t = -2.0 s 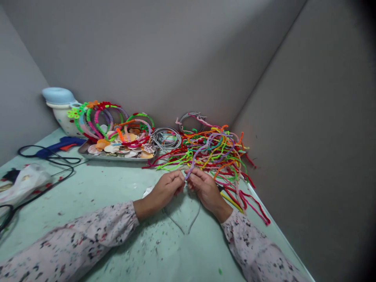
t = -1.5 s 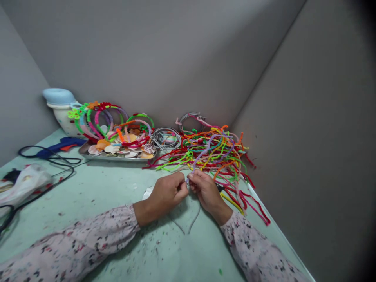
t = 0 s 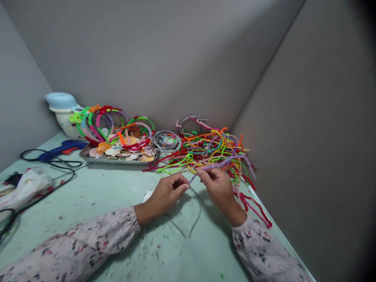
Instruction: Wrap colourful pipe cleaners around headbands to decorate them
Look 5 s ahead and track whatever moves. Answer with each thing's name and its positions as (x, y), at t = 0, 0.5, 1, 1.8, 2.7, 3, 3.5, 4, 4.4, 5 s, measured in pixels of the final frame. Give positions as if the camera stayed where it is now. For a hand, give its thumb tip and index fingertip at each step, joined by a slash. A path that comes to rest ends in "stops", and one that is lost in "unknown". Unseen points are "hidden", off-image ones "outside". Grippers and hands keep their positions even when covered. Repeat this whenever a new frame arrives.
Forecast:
purple pipe cleaner: (222, 164) (231, 174) (231, 172) (227, 167) (208, 151) (208, 151) (208, 149) (210, 153) (199, 148) (216, 153)
left hand: (189, 185)/(189, 186) (186, 183)/(187, 187) (186, 180)/(188, 178) (183, 182)/(184, 185) (184, 181)/(185, 183) (183, 172)/(189, 181) (188, 180)/(188, 187) (184, 182)/(183, 188) (188, 179)/(191, 185) (190, 183)/(193, 188)
right hand: (199, 169)/(197, 173) (200, 168)/(201, 180) (202, 167)/(203, 179) (206, 167)/(206, 178) (196, 174)/(199, 181) (198, 172)/(199, 178) (199, 172)/(199, 176) (198, 173)/(199, 177) (194, 176)/(193, 180) (198, 172)/(198, 177)

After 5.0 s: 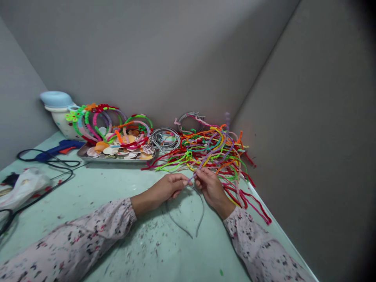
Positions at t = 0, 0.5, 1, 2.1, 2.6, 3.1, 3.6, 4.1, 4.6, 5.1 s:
purple pipe cleaner: (215, 150) (226, 163) (227, 168) (227, 166) (227, 166) (226, 165) (218, 163) (216, 168) (206, 169) (205, 165)
left hand: (189, 181)/(191, 186) (186, 180)/(189, 183) (183, 181)/(187, 182) (181, 174)/(183, 182) (180, 170)/(180, 184) (188, 181)/(185, 188) (185, 182)/(185, 187) (188, 184)/(186, 189) (190, 181)/(187, 188) (191, 186)/(188, 190)
right hand: (197, 170)/(197, 175) (197, 170)/(198, 173) (200, 168)/(201, 173) (203, 166)/(203, 171) (202, 167)/(202, 171) (194, 173)/(193, 177) (195, 171)/(196, 176) (200, 166)/(201, 173) (190, 175)/(189, 178) (195, 170)/(195, 176)

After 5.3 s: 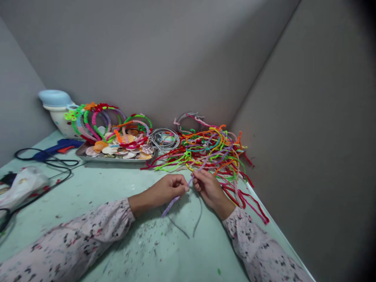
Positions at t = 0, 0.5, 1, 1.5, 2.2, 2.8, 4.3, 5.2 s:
purple pipe cleaner: (203, 166) (201, 169) (202, 171) (203, 171) (205, 174) (189, 174) (181, 188) (177, 190)
left hand: (190, 188)/(185, 192) (191, 192)/(189, 192) (191, 194)/(191, 193) (190, 198)/(190, 196) (186, 205)/(186, 204) (189, 180)/(189, 181) (188, 188)/(184, 192) (186, 190)/(183, 194)
right hand: (194, 170)/(194, 175) (199, 167)/(199, 172) (204, 164)/(204, 168) (207, 163)/(207, 167) (211, 162)/(210, 166) (189, 173)/(186, 181) (203, 164)/(203, 169) (209, 163)/(208, 165)

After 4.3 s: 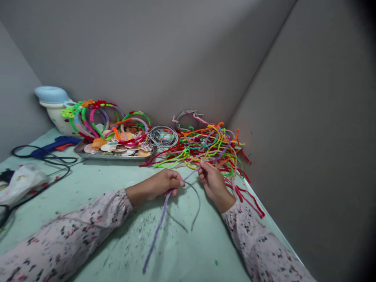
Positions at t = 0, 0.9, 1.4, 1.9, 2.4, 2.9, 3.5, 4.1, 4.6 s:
purple pipe cleaner: (179, 184) (175, 186) (172, 191) (181, 208) (181, 209) (185, 217) (187, 217) (187, 220) (188, 222)
left hand: (186, 184)/(182, 188) (184, 186)/(181, 190) (186, 189)/(181, 191) (186, 181)/(184, 189) (182, 172)/(182, 177) (179, 169)/(176, 173) (178, 166)/(178, 171) (178, 166)/(178, 173) (177, 166)/(175, 173)
right hand: (200, 161)/(201, 165) (207, 160)/(206, 162) (208, 160)/(205, 162) (201, 161)/(196, 161) (181, 177)/(178, 165) (179, 177)/(177, 177) (178, 177)/(176, 183) stops

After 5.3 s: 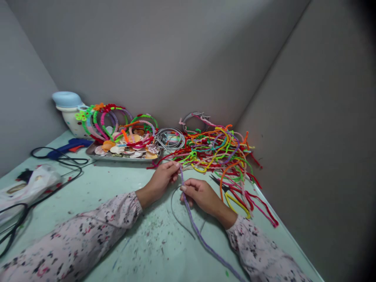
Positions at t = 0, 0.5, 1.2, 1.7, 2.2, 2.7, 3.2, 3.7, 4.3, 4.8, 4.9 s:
purple pipe cleaner: (197, 231) (196, 235) (197, 204) (199, 172) (222, 163) (230, 160) (235, 159) (234, 154) (239, 152) stops
left hand: (182, 164)/(180, 171) (182, 164)/(179, 170) (190, 173)/(190, 177) (194, 179)/(194, 186) (191, 182)/(190, 185) (192, 180)/(190, 184) (193, 182)/(189, 186) (191, 178)/(187, 183) (191, 177)/(186, 187) stops
right hand: (182, 187)/(182, 193) (181, 191)/(182, 197) (206, 165)/(203, 169) (225, 160)/(226, 164) (239, 155)/(239, 159) (247, 151)/(248, 153) (254, 150)/(254, 153) (242, 147)/(240, 149) (243, 145)/(237, 147) (239, 146)/(234, 148) (240, 146)/(234, 148)

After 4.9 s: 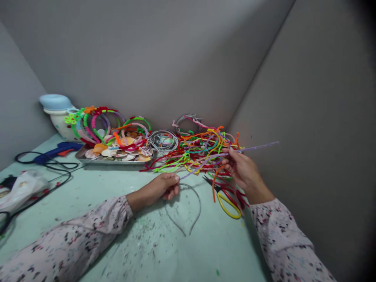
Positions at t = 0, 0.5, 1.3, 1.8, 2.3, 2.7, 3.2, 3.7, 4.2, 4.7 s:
purple pipe cleaner: (226, 154) (228, 155) (220, 156) (217, 166) (217, 168) (216, 166) (233, 176) (245, 200) (232, 188) (224, 187)
thin silver headband: (183, 207) (183, 207) (183, 205) (184, 205) (185, 204) (182, 193) (182, 184) (187, 187) (183, 182) (182, 181)
left hand: (182, 178)/(178, 189) (183, 183)/(180, 186) (182, 177)/(179, 184) (182, 177)/(180, 187) (172, 192)/(168, 191) (177, 174)/(173, 176) (179, 173)/(178, 179) (187, 186)/(187, 188) (180, 177)/(180, 180) (181, 178)/(180, 182)
right hand: (229, 148)/(224, 150) (232, 146)/(227, 152) (226, 150)/(224, 156) (183, 175)/(182, 180) (190, 173)/(189, 179) (177, 188)/(177, 190) (186, 179)/(182, 177) (191, 174)/(189, 170) (188, 177)/(186, 175) (185, 177)/(185, 174)

